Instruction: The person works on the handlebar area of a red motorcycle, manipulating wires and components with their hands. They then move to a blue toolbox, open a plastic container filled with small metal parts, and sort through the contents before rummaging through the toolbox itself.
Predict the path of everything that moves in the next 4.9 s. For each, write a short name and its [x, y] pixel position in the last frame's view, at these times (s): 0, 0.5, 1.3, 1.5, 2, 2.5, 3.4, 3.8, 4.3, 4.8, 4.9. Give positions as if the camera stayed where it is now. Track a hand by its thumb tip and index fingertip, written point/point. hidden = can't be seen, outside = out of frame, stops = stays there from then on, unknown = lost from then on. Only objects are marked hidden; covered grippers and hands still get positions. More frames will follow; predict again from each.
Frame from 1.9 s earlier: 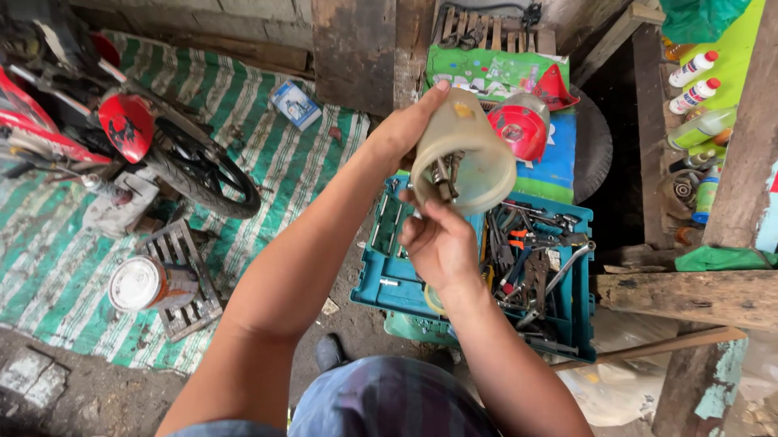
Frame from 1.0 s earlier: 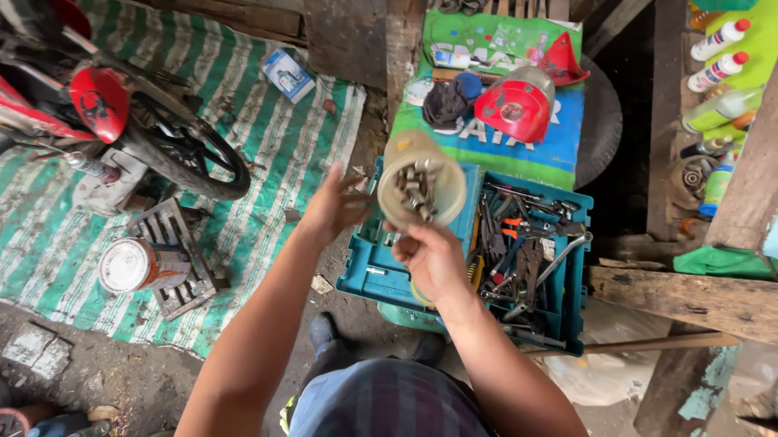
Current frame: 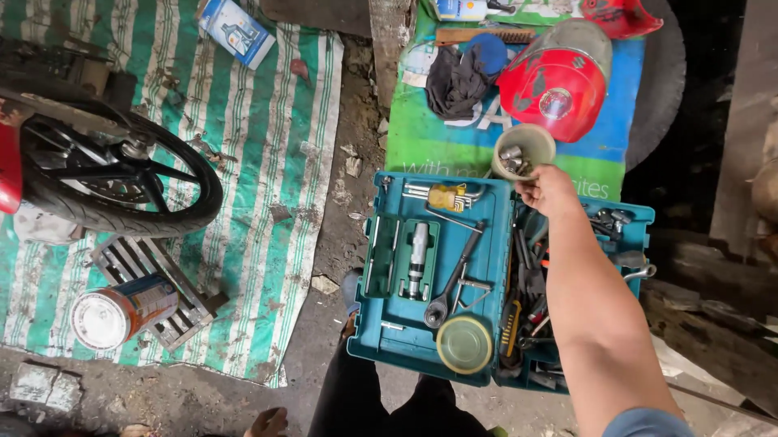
translucent plastic container of sockets: [524, 153] [500, 141] [518, 145] stops
left hand: [285, 405]/[286, 408] [286, 397]/[286, 400] [454, 363]/[453, 344] [488, 360]/[483, 333] [501, 362]/[495, 335] [499, 365]/[494, 346] [479, 372]/[457, 345] [482, 376]/[468, 350] [482, 367]/[476, 348] [510, 335]/[504, 303] [510, 334]/[502, 297]
right hand: [532, 173]/[523, 173] [510, 159]/[504, 166] [552, 358]/[557, 344] [573, 356]/[568, 347] [687, 393]/[670, 410] [719, 436]/outside [550, 349]/[559, 335] [537, 328]/[542, 322] [497, 334]/[497, 322] [560, 352]/[568, 339] [585, 346]/[594, 336]

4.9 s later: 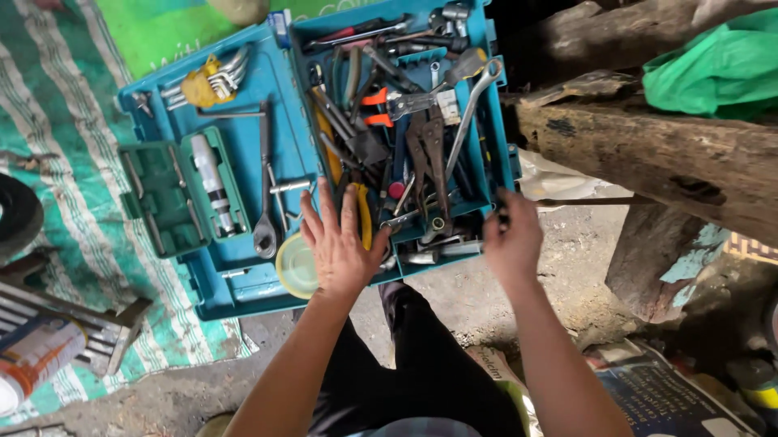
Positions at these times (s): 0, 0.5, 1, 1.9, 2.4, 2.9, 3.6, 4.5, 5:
left hand: [389, 231]/[351, 184] [415, 190]/[381, 142] [491, 123]/[484, 68] [372, 48]/[377, 45] [398, 48]/[395, 52] outside [337, 42]/[330, 48] [368, 49]/[362, 56] [383, 40]/[376, 42]
right hand: [489, 214]/[497, 195] [480, 169]/[501, 143] [461, 172]/[499, 131] [459, 174]/[498, 135] stops

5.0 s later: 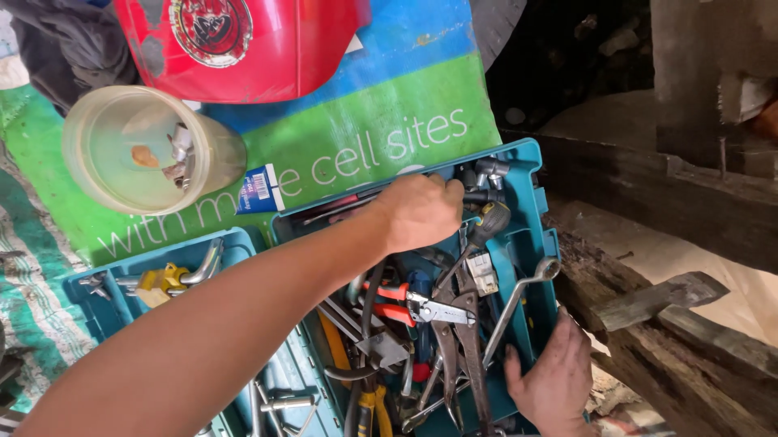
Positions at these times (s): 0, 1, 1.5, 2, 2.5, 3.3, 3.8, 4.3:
rusty metal bit: hidden [431, 232] [406, 226] [428, 229] [452, 219] stops
left hand: [435, 207]/[427, 209] [385, 252]/[390, 242] [375, 248]/[369, 240] [403, 240]/[392, 241] [423, 223]/[423, 221] [418, 217]/[425, 193] [450, 204]/[479, 164] [475, 208]/[472, 205]

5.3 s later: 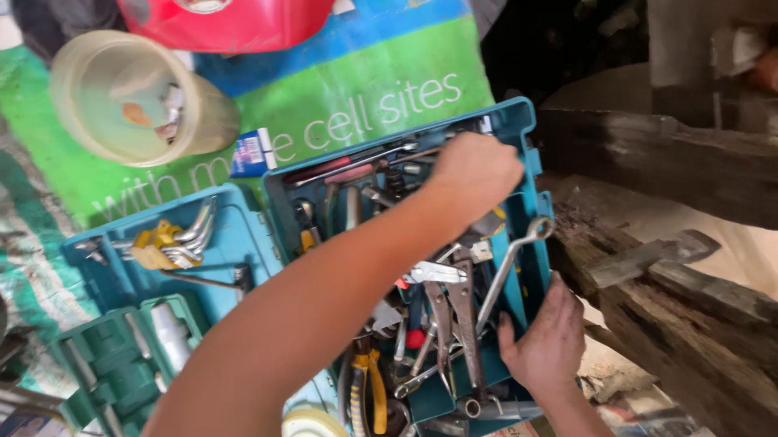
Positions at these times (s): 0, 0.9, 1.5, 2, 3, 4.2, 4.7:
black-handled screwdriver: [438, 160] [108, 221] [298, 213] [328, 216] [331, 199] stops
left hand: [497, 171]/[487, 181] outside/[65, 206] [291, 218]/[308, 205] [341, 212]/[321, 197] [320, 208]/[316, 183] stops
right hand: [507, 318]/[556, 279] [523, 329]/[569, 291] [428, 185]/[424, 181] [481, 182]/[492, 156] [420, 206]/[412, 191] [421, 199]/[435, 191] [439, 180]/[446, 187]

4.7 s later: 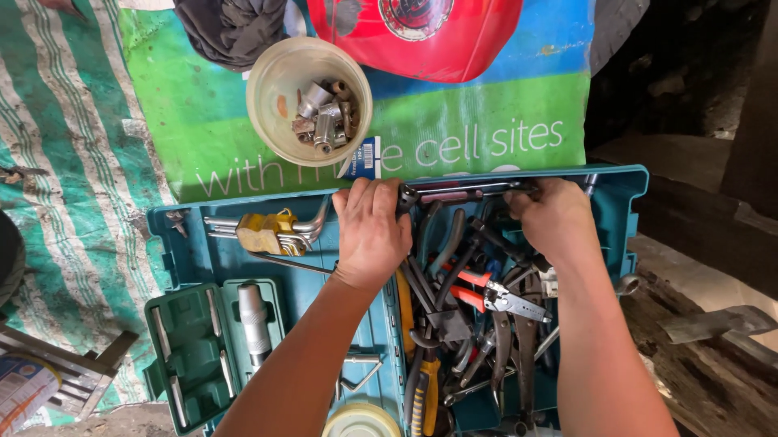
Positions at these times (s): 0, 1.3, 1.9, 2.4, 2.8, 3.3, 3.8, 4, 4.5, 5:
black-handled screwdriver: [406, 197] [398, 193] [391, 191] [392, 188] [395, 188] [401, 176] [427, 165] [569, 172] hidden hidden
red-handled screwdriver: [434, 181] [434, 181] [434, 181] [474, 188] [567, 186] [453, 185] hidden hidden hidden hidden
left hand: [399, 205]/[402, 180] [397, 209]/[393, 176] [391, 206]/[390, 178] [392, 207]/[388, 177] [391, 208]/[388, 172] [398, 198]/[395, 165] [421, 185]/[421, 163] [519, 180]/[563, 151] [516, 136]/[506, 137] [556, 291]/[575, 270]
right hand: [514, 194]/[517, 202] [459, 191]/[470, 174] [539, 216]/[535, 203] [531, 203]/[529, 197] [676, 203]/[682, 194] [569, 233]/[552, 197] [575, 410]/[564, 384] outside outside outside

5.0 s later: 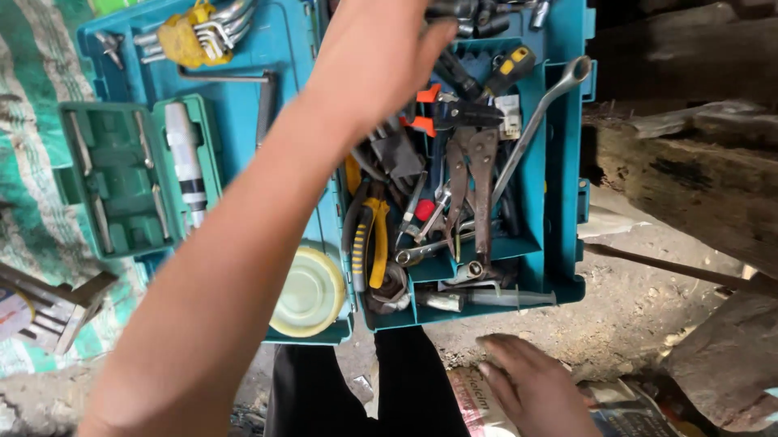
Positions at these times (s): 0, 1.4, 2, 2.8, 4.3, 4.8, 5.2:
long metal socket: [442, 300] [442, 300] [459, 279] [406, 425] [387, 430] [394, 432] [395, 432]
plastic syringe: [508, 297] [508, 297] [508, 297] [508, 297] [514, 261] [531, 264] hidden
L-shaped socket wrench: [467, 272] [467, 272] [467, 272] [467, 272] [467, 272] [526, 246] [521, 237]
left hand: [430, 63]/[437, 27] [375, 316]/[346, 274] [407, 384]/[402, 370] [404, 367]/[421, 374] [397, 380]/[405, 378] [407, 381]/[413, 380] [406, 380]/[413, 379]
right hand: [485, 371]/[483, 343] [523, 266]/[543, 250] [478, 297]/[481, 283] [523, 336]/[530, 312] [537, 291]/[512, 266] [546, 269]/[534, 247] [518, 272]/[485, 260]

